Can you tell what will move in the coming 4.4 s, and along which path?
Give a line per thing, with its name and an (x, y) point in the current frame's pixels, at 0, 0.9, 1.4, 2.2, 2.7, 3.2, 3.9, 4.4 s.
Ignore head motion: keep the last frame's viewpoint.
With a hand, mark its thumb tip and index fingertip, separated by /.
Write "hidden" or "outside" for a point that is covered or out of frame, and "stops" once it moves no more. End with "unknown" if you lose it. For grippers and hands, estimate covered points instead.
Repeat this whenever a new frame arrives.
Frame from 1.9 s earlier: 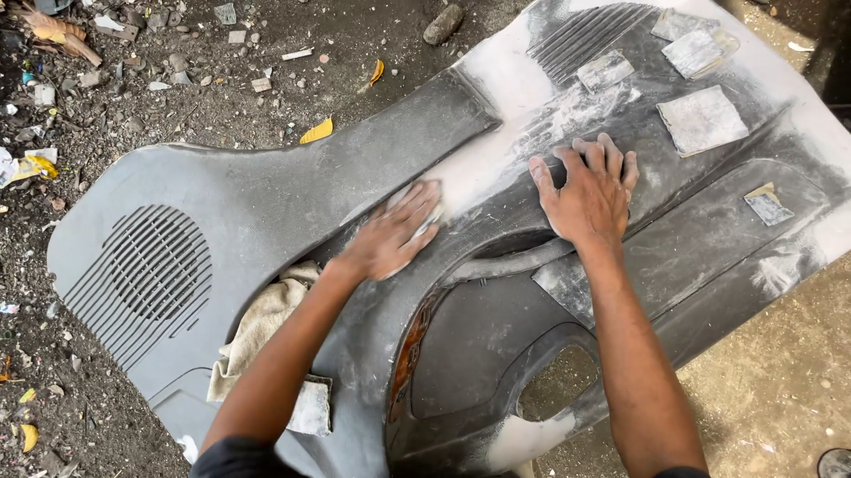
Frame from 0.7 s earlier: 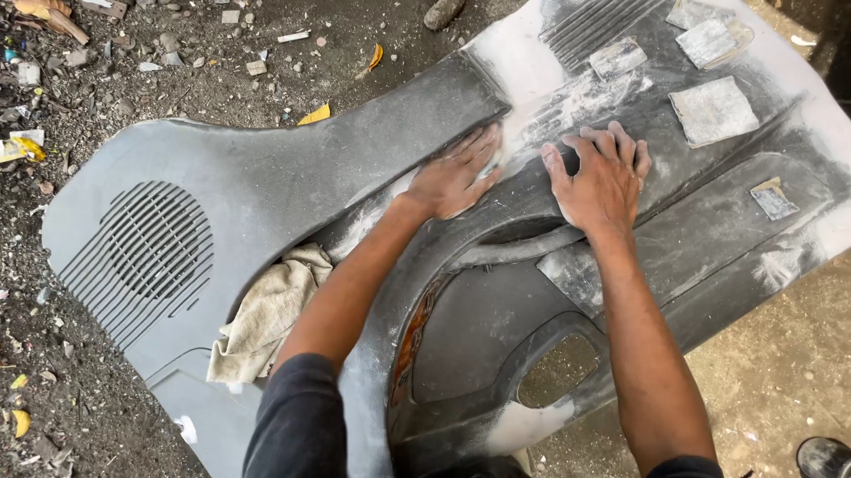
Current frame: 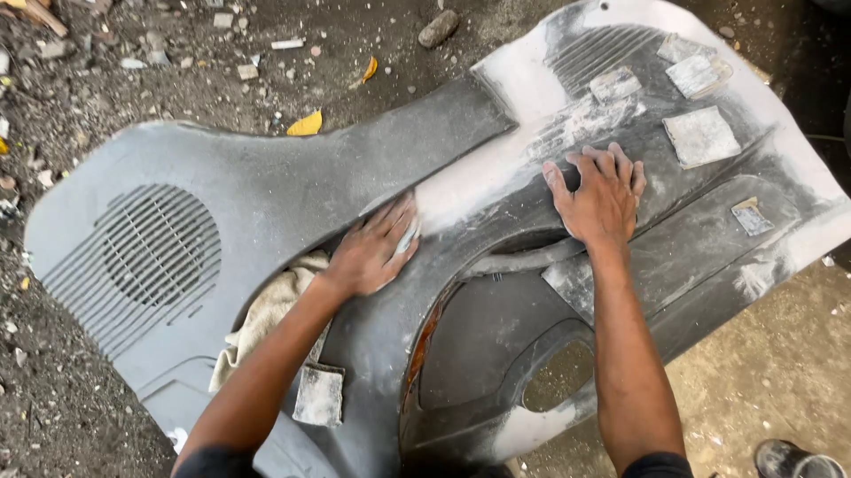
worn folded sandpaper piece: (408, 235) (398, 229) (408, 222) (492, 178) (479, 173) (486, 174) (418, 221) (420, 223)
left hand: (420, 238)/(417, 195) (411, 236)/(408, 192) (416, 234)/(404, 188) (504, 184)/(503, 149) (491, 180)/(487, 141) (490, 187)/(484, 150) (426, 232)/(423, 189) (429, 244)/(433, 209)
right hand: (548, 166)/(572, 154) (556, 161)/(578, 148) (557, 162)/(579, 152) (552, 157)/(573, 148) (554, 159)/(574, 149) (559, 157)/(578, 149) (568, 160)/(589, 151) (561, 156)/(584, 149)

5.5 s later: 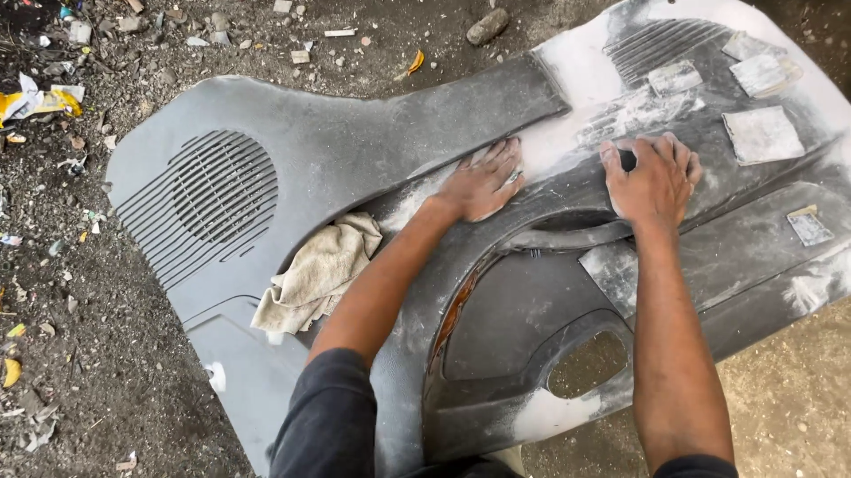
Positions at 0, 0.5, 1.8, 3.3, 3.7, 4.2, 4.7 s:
worn folded sandpaper piece: (509, 174) (459, 196) (460, 196) (527, 179) hidden hidden hidden
left hand: (515, 188)/(515, 154) (472, 214)/(473, 182) (471, 199)/(469, 167) (530, 186)/(525, 157) (492, 215)/(498, 187) (513, 215)/(516, 184) (564, 188)/(564, 162)
right hand: (602, 154)/(622, 152) (601, 151)/(623, 151) (603, 149)/(625, 145) (600, 151)/(622, 146) (595, 156)/(617, 151) (591, 154)/(611, 147) (591, 174)/(610, 154)

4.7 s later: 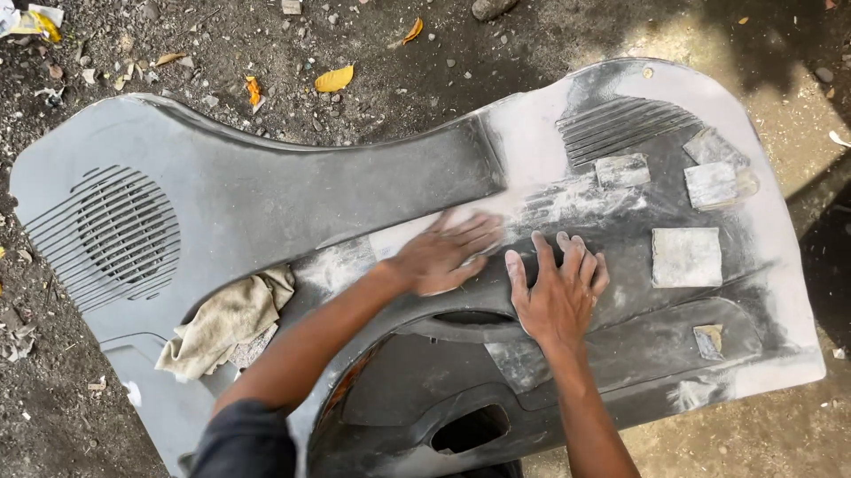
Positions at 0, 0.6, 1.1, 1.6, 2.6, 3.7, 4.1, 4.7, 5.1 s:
worn folded sandpaper piece: hidden hidden (486, 238) (458, 239) (421, 190) (403, 208) (389, 198) (387, 210) (370, 236)
left hand: (487, 260)/(502, 228) (445, 274)/(459, 238) (494, 252)/(491, 243) (420, 234)/(439, 224) (302, 275)/(303, 287) (300, 288)/(305, 293) (301, 282)/(315, 295) (298, 287)/(307, 297) (295, 285)/(307, 294)
right hand: (511, 258)/(541, 237) (525, 260)/(544, 236) (537, 270)/(553, 247) (514, 241)/(503, 217) (463, 192)/(423, 218) (463, 200)/(404, 224) (447, 196)/(399, 212) (429, 214)/(384, 218) (402, 248)/(375, 235)

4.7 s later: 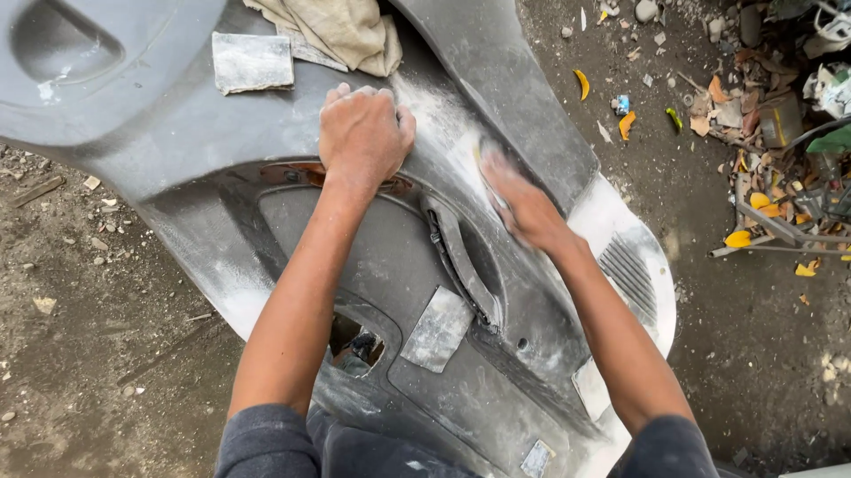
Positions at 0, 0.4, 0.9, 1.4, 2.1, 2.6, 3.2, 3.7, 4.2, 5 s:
worn folded sandpaper piece: (485, 159) (478, 154) (489, 177) (500, 187) (502, 175) (524, 209) (505, 172) (498, 160) (633, 281) (670, 376)
left hand: (405, 103)/(384, 118) (403, 99)/(386, 117) (400, 101)/(383, 123) (400, 99)/(384, 116) (400, 88)/(381, 105) (398, 89)/(382, 108) (405, 90)/(386, 106) (407, 96)/(384, 114) (408, 92)/(385, 108) (584, 297)/(573, 266)
right hand: (497, 198)/(481, 160) (491, 190)/(473, 159) (497, 213)/(483, 183) (502, 215)/(491, 183) (509, 213)/(503, 178) (527, 241)/(517, 212) (505, 198)/(496, 171) (501, 203)/(498, 174) (665, 284)/(641, 271) (708, 395)/(688, 383)

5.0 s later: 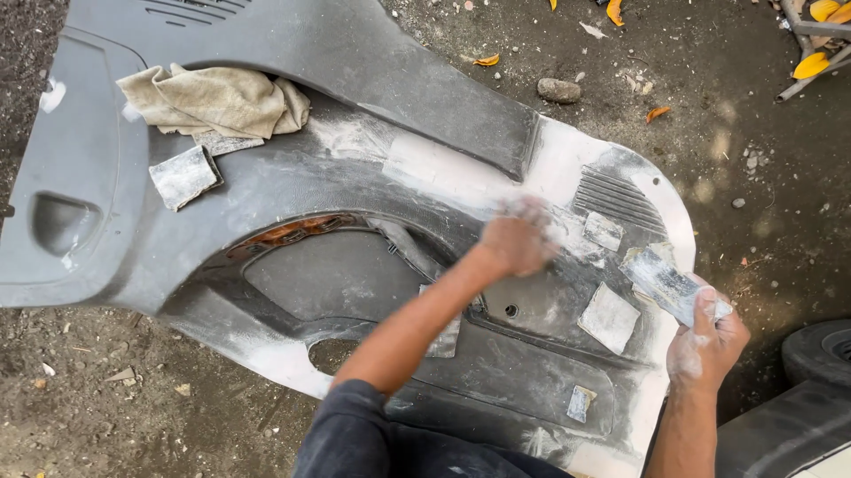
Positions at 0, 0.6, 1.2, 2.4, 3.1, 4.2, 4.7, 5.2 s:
worn folded sandpaper piece: (668, 285) (657, 311) (629, 330) (467, 170) (473, 190) (461, 174) (460, 180) (462, 181)
left hand: (558, 240)/(545, 211) (532, 234)/(504, 186) (532, 237)/(506, 189) (359, 172)/(338, 183) (359, 167)/(338, 191) (352, 171)/(332, 189) (351, 169)/(331, 188) (345, 164)/(327, 185)
right hand: (707, 293)/(690, 285) (692, 325)/(685, 317) (624, 340)/(644, 332) (505, 199)/(472, 176) (504, 205)/(464, 178) (486, 205)/(468, 169) (497, 212)/(456, 183) (489, 204)/(458, 179)

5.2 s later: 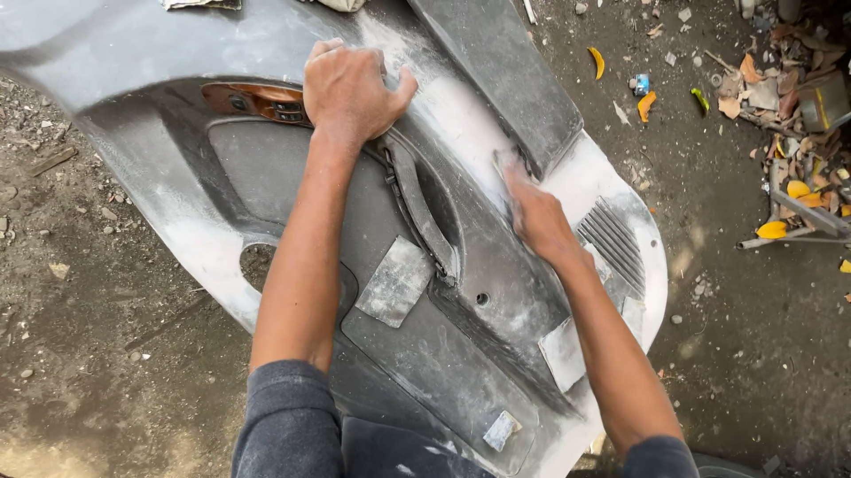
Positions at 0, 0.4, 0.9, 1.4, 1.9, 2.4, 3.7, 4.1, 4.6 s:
worn folded sandpaper piece: (507, 165) (513, 182) (510, 134) (528, 175) (528, 152) (534, 199) (496, 157) (508, 153) (492, 117)
left hand: (409, 68)/(373, 85) (415, 70)/(385, 84) (410, 71)/(385, 90) (431, 76)/(405, 93) (435, 90)/(402, 108) (435, 91)/(399, 106) (416, 84)/(396, 98) (422, 83)/(401, 100) (430, 77)/(408, 97)
right hand: (522, 202)/(505, 159) (527, 200)/(506, 171) (520, 155)/(511, 147) (550, 212)/(528, 175) (548, 201)/(528, 159) (553, 229)/(527, 193) (492, 194)/(503, 147) (495, 179)/(512, 141) (480, 137)/(492, 106)

